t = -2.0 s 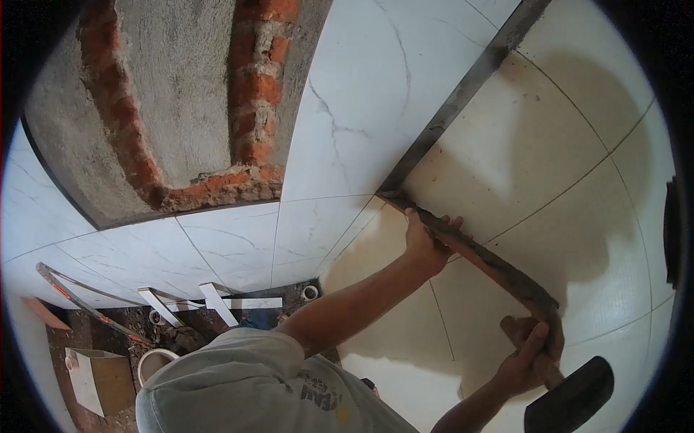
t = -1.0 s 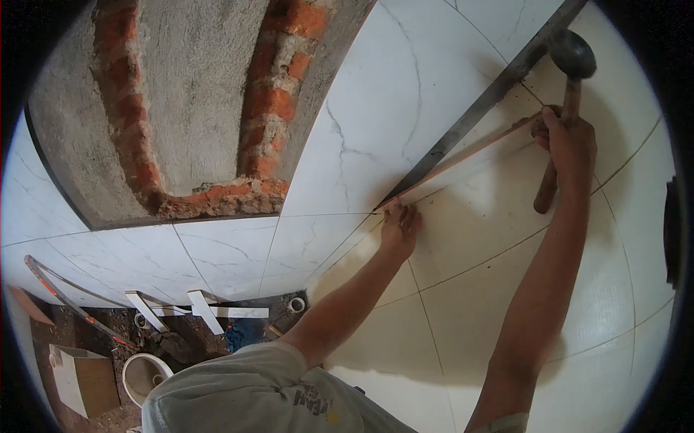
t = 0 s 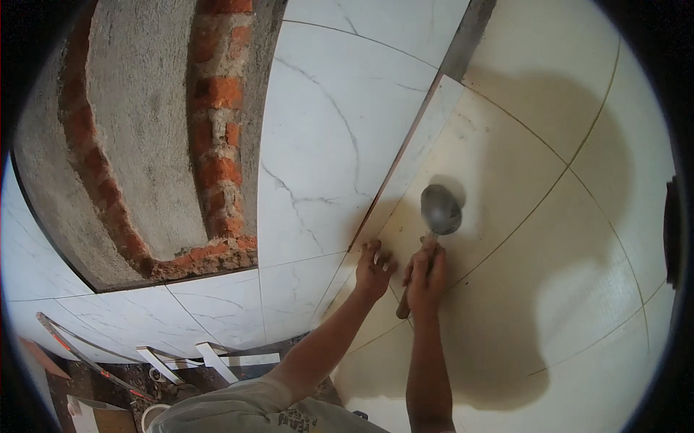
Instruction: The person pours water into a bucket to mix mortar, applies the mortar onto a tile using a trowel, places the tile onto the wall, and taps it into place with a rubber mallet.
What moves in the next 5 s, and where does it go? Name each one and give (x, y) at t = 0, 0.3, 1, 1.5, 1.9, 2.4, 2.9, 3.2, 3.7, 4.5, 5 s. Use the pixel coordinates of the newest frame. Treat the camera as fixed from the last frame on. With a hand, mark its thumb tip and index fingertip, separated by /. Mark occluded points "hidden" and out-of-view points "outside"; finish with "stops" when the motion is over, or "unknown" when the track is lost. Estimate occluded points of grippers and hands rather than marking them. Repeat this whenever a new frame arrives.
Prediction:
narrow white tile strip: (410, 160) (403, 161) (409, 161) (396, 172) (391, 177) (383, 176) (392, 175) hidden hidden (412, 175) (401, 173)
rubber mallet with wooden handle: (430, 238) (398, 230) (379, 245) (353, 317) (344, 277) (331, 273) (343, 272) (353, 283) (341, 268) (366, 286) (344, 263)
left hand: (370, 243)/(373, 240) (373, 254)/(374, 244) (374, 211)/(390, 192) (393, 165)/(420, 123) stops
right hand: (423, 249)/(417, 245) (396, 242)/(387, 251) (374, 254)/(370, 259) (338, 315)/(340, 322) (328, 279)/(331, 288) (321, 279)/(326, 289) (325, 273)/(332, 282) (330, 274)/(335, 281) (325, 275)/(332, 281) (333, 276)/(337, 282) (325, 272)/(331, 278)

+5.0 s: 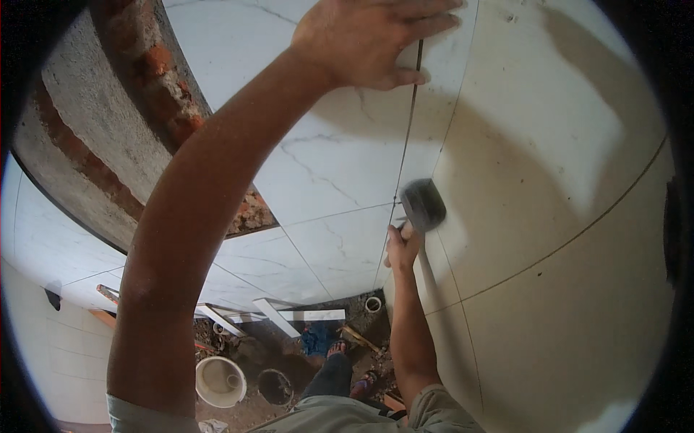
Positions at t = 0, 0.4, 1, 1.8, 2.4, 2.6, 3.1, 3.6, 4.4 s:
narrow white tile strip: (452, 91) (437, 90) hidden hidden (444, 72) (450, 68) (457, 73) (448, 73) (443, 67)
rubber mallet with wooden handle: (414, 219) (413, 222) (451, 309) (450, 274) (454, 267) (458, 268) (415, 280) (409, 288) (448, 215)
right hand: (391, 228)/(397, 236) (394, 230)/(401, 236) (456, 256)/(452, 237) (442, 210)/(445, 197) (450, 199)/(453, 184) (457, 202)/(454, 185) (393, 279)/(400, 272) (389, 300)/(394, 305) (434, 233)/(434, 243)

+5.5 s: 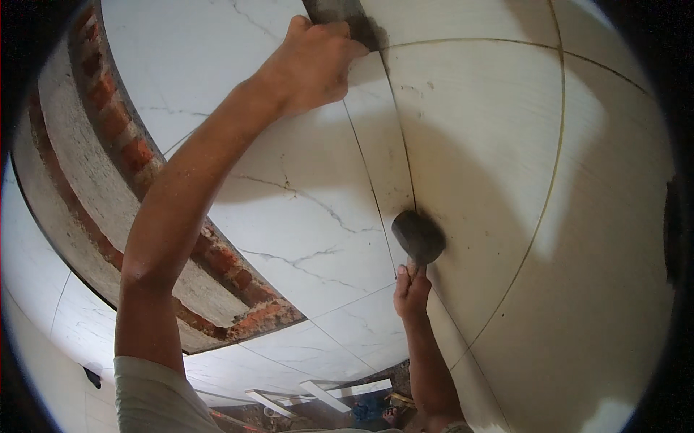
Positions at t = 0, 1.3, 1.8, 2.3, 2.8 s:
narrow white tile strip: (385, 160) (390, 175) (389, 180) (392, 189) (390, 183)
rubber mallet with wooden handle: (415, 257) (426, 308) (418, 336) (414, 297) (417, 302)
left hand: (334, 58)/(362, 49) (345, 62)/(345, 50) (337, 74)/(324, 63) (338, 73)/(322, 65) (344, 70)/(329, 62)
right hand: (399, 270)/(406, 263) (413, 317)/(417, 315) (406, 347)/(408, 348) (408, 310)/(409, 308) (409, 311)/(412, 306)

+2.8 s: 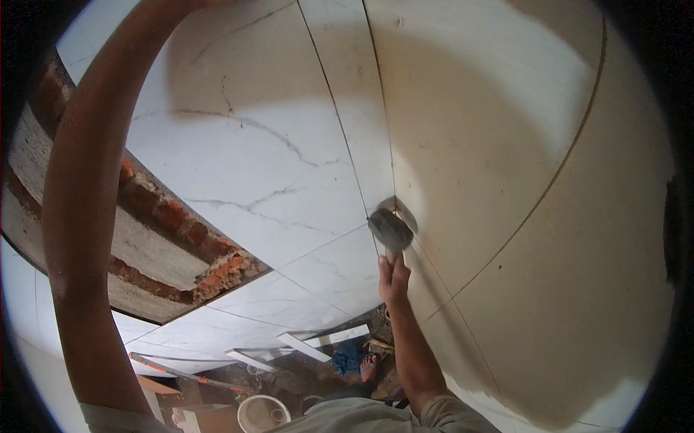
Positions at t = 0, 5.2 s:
narrow white tile strip: (360, 103) (370, 90)
rubber mallet with wooden handle: (391, 245) (385, 299)
right hand: (384, 254)/(387, 249) (379, 314)/(379, 317)

